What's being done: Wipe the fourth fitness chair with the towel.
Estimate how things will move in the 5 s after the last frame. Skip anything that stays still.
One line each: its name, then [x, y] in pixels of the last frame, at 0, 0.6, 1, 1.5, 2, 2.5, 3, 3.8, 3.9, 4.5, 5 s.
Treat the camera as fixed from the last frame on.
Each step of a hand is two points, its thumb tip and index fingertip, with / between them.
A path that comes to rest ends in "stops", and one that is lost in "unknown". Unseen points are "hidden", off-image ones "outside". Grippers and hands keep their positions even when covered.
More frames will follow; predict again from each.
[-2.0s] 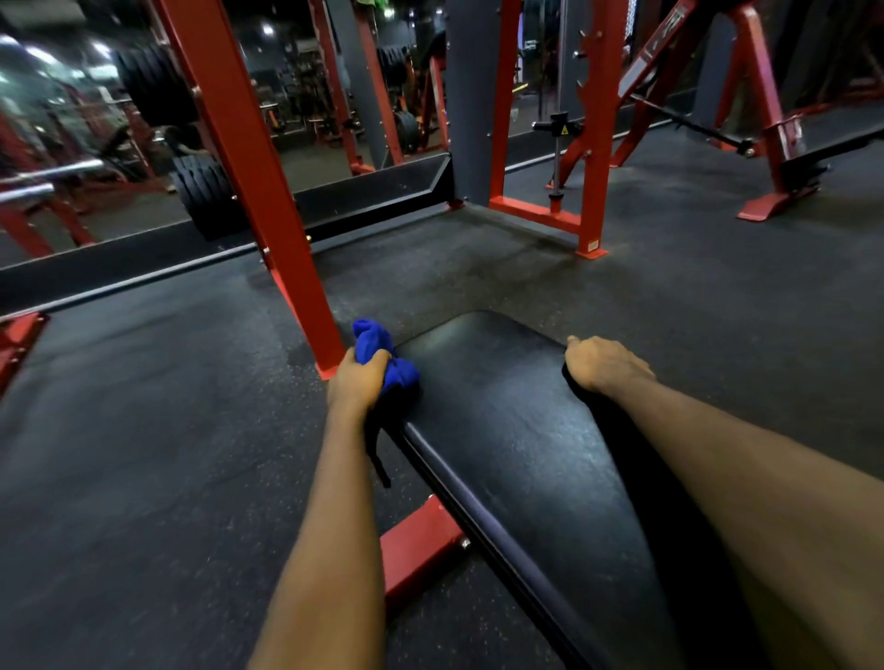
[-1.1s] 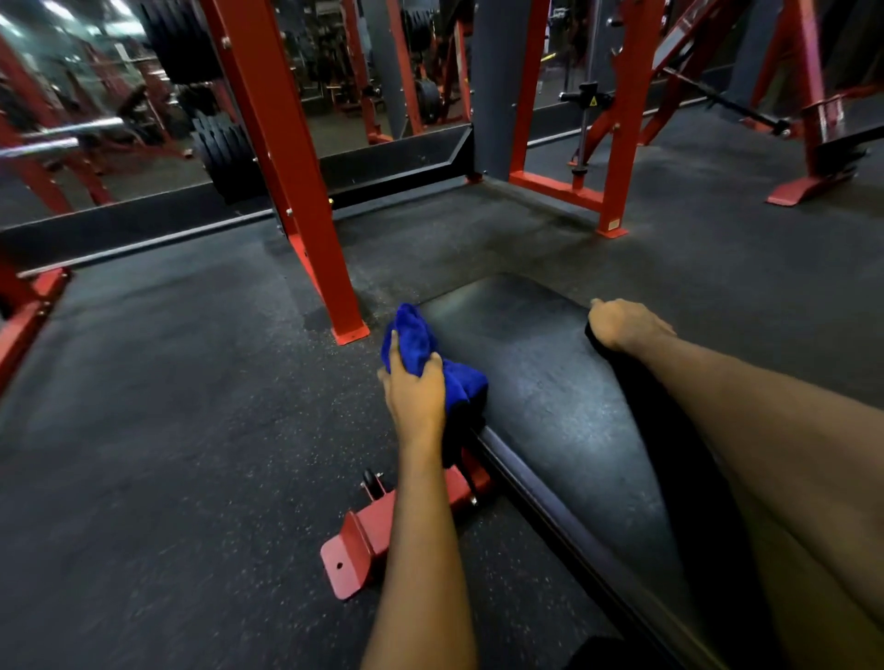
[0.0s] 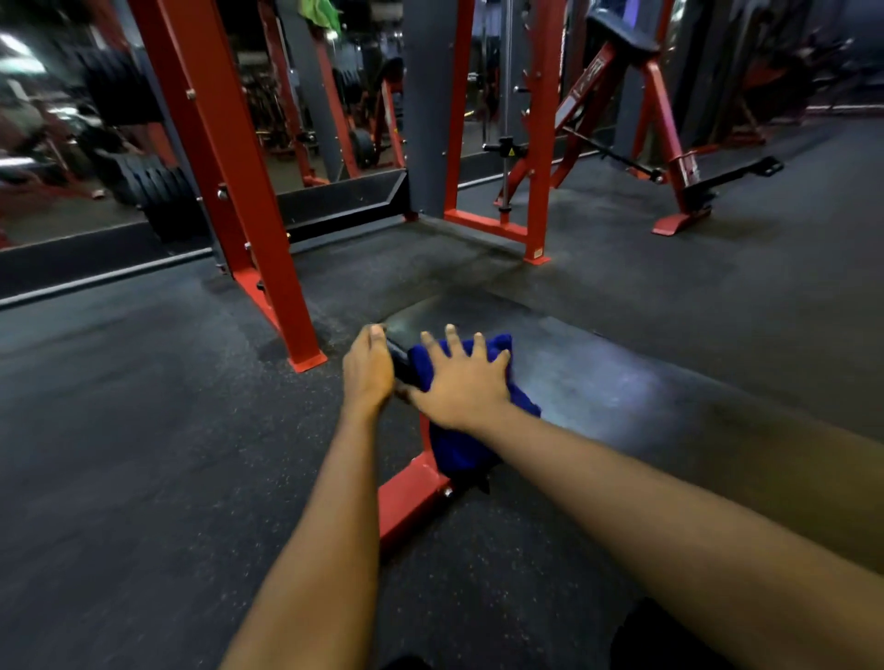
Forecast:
blue towel: [470, 401] [555, 442] [517, 433] [587, 471] [715, 572] outside outside outside hidden hidden hidden
left hand: [378, 326]/[399, 344] [401, 354]/[397, 342] [398, 349]/[391, 344] [452, 377]/[453, 348] [563, 416]/[567, 399] [634, 439]/[649, 428] [839, 453]/[809, 442] outside outside outside outside
right hand: [408, 388]/[432, 339] [495, 444]/[458, 398] [470, 443]/[446, 406] [517, 464]/[501, 410] [619, 540]/[637, 478] outside outside outside unknown

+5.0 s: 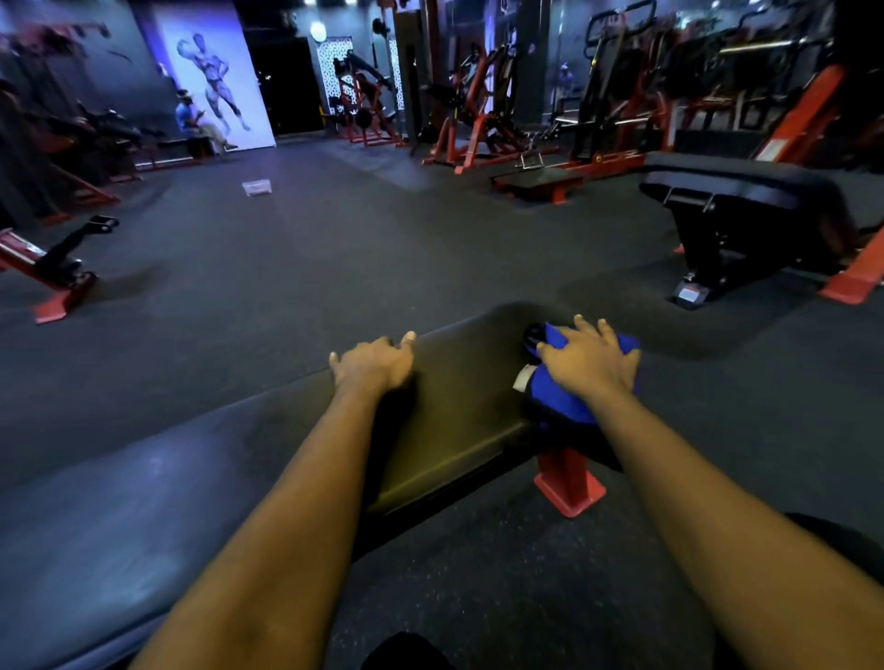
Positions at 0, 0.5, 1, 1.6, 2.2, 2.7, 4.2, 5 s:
blue towel: [572, 381] [592, 405] [606, 360] [542, 314] [463, 334] [327, 389] [167, 454] outside
left hand: [409, 337]/[386, 351] [413, 339]/[385, 342] [411, 332]/[388, 340] [399, 338]/[378, 342] [290, 394]/[287, 406] [163, 496]/[158, 508] outside outside
right hand: [542, 343]/[555, 323] [596, 354]/[633, 335] [572, 315]/[581, 316] [507, 301]/[507, 307] [420, 329]/[430, 331] [270, 378]/[278, 375] [65, 460]/[89, 436] outside

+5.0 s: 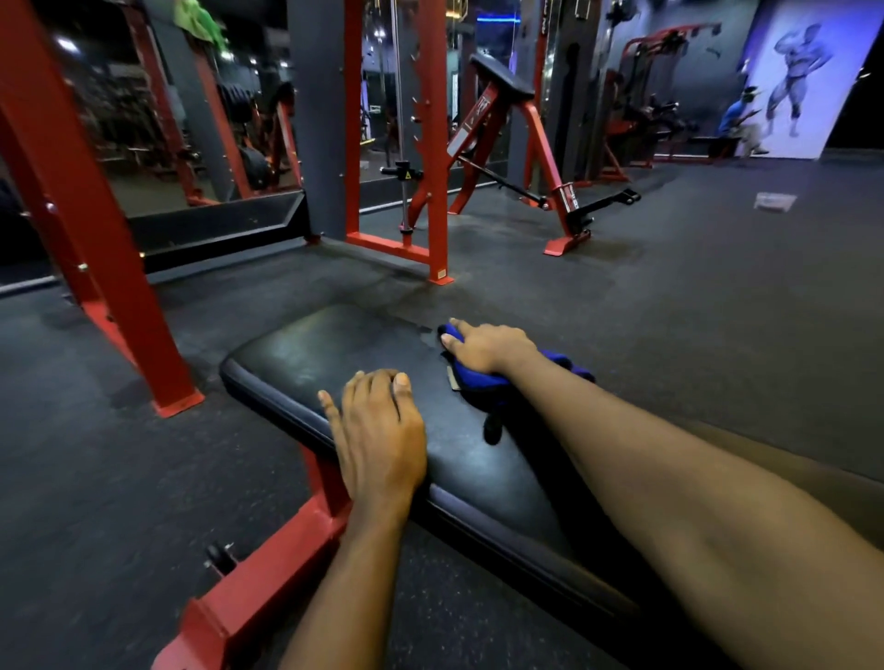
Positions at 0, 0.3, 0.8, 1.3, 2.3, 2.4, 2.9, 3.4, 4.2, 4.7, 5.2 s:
blue towel: [495, 373] [512, 395] [475, 377] [404, 329] [365, 321] [375, 323] [385, 331] [279, 349] [327, 318] [418, 332] [520, 373]
left hand: [397, 381]/[401, 385] [390, 382]/[399, 384] [388, 379]/[398, 381] [393, 376]/[397, 372] [387, 378]/[386, 368] [384, 378]/[384, 370] [277, 355]/[237, 362] [266, 371]/[224, 367] stops
right hand: [446, 337]/[456, 319] [450, 369]/[443, 341] [422, 348]/[421, 323] [369, 315]/[377, 301] [335, 304]/[346, 292] [346, 308]/[354, 293] [356, 303]/[365, 296] [218, 344]/[224, 347] [287, 308]/[308, 305] [381, 314]/[407, 324] [476, 340]/[506, 354]

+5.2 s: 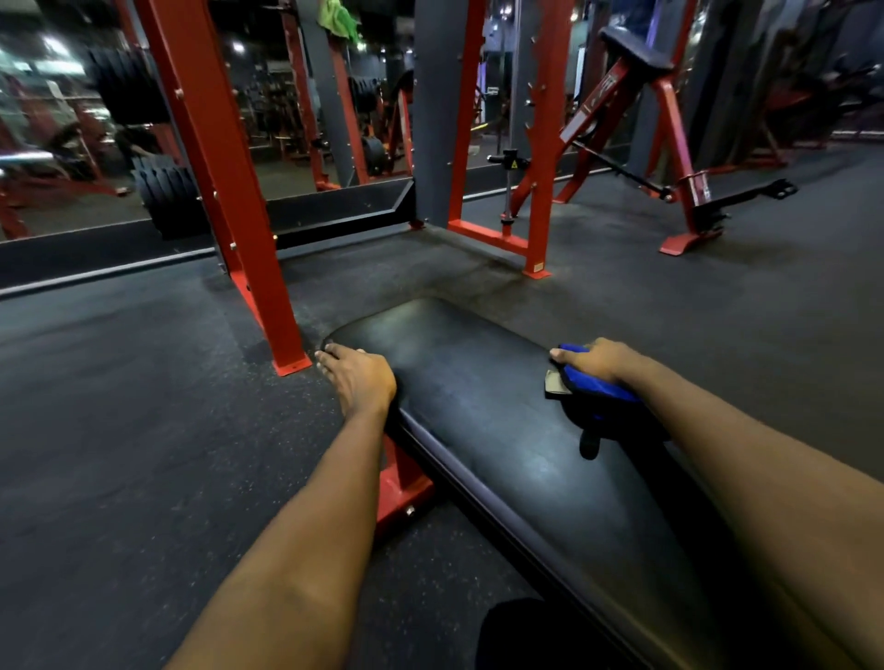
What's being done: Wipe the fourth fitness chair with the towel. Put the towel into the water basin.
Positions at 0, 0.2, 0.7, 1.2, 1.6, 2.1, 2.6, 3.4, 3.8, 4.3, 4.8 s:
blue towel: [595, 388] [609, 399] [506, 313] outside outside hidden hidden hidden hidden hidden hidden
left hand: [354, 356]/[323, 349] [357, 355]/[348, 351] [480, 223]/[476, 254] outside unknown
right hand: [551, 349]/[584, 366] [572, 356]/[591, 358] [469, 293]/[512, 250] outside outside unknown

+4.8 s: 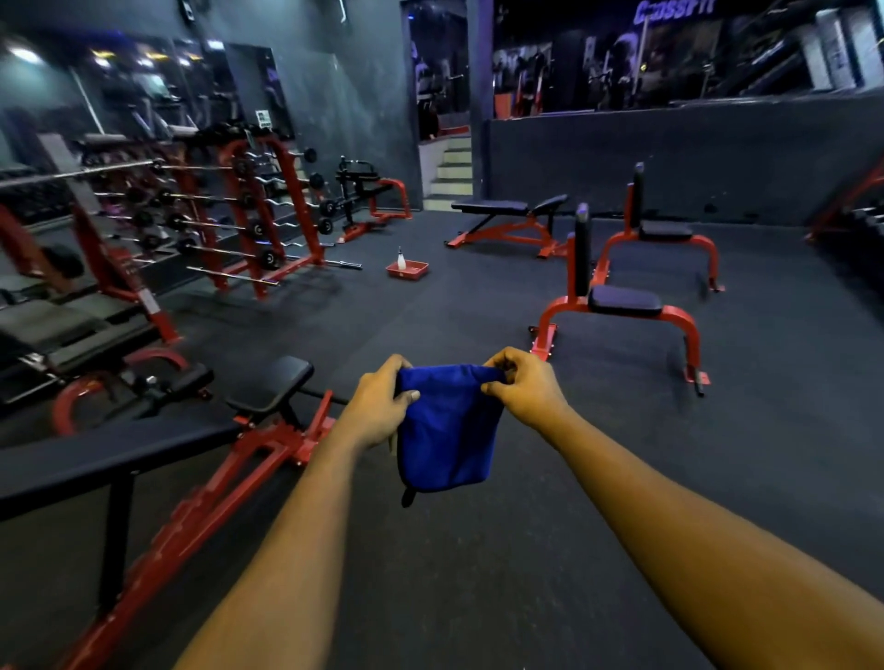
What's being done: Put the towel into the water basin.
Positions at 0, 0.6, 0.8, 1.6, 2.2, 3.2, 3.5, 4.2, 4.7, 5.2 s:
blue towel: [447, 426] [410, 296] [421, 279] [421, 222] [403, 201] [372, 178] [374, 178] [374, 172] [385, 179] [400, 194]
left hand: [414, 390]/[412, 382] [388, 274]/[394, 258] [402, 259]/[406, 244] [403, 211]/[404, 207] [388, 191]/[388, 189] [362, 169]/[362, 167] [364, 170]/[364, 169] [366, 166]/[366, 164] [379, 174]/[380, 173] [394, 193]/[396, 191]
right hand: [487, 392]/[488, 377] [437, 276]/[437, 264] [444, 259]/[443, 249] [438, 207]/[434, 204] [415, 186]/[413, 183] [384, 168]/[382, 167] [384, 169]/[383, 168] [384, 166]/[382, 164] [394, 174]/[394, 173] [408, 194]/[408, 193]

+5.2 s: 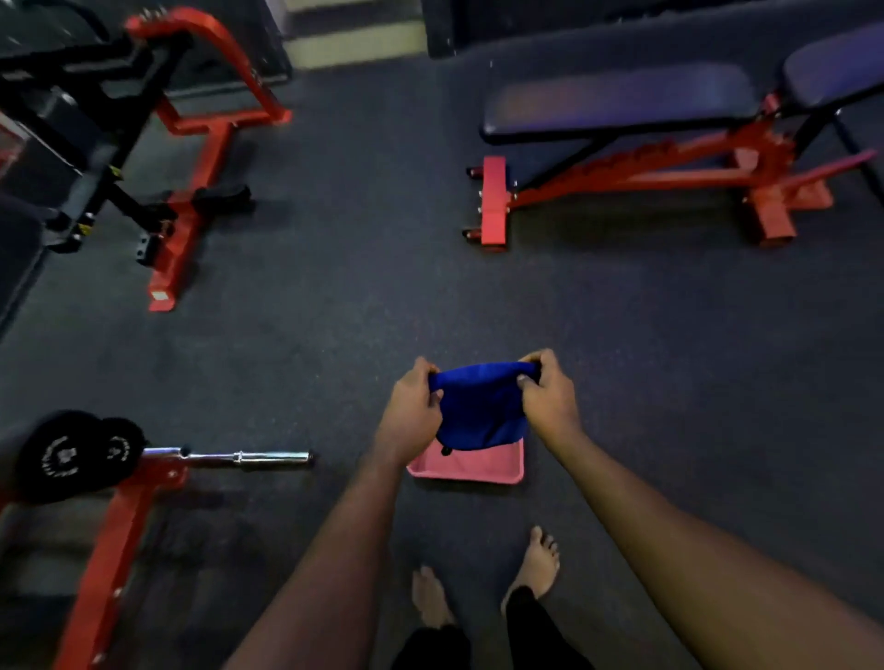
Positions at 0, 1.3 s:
blue towel: [481, 405] [480, 433]
left hand: [428, 395]/[435, 386] [471, 452]/[475, 427]
right hand: [527, 378]/[523, 370] [486, 447]/[487, 419]

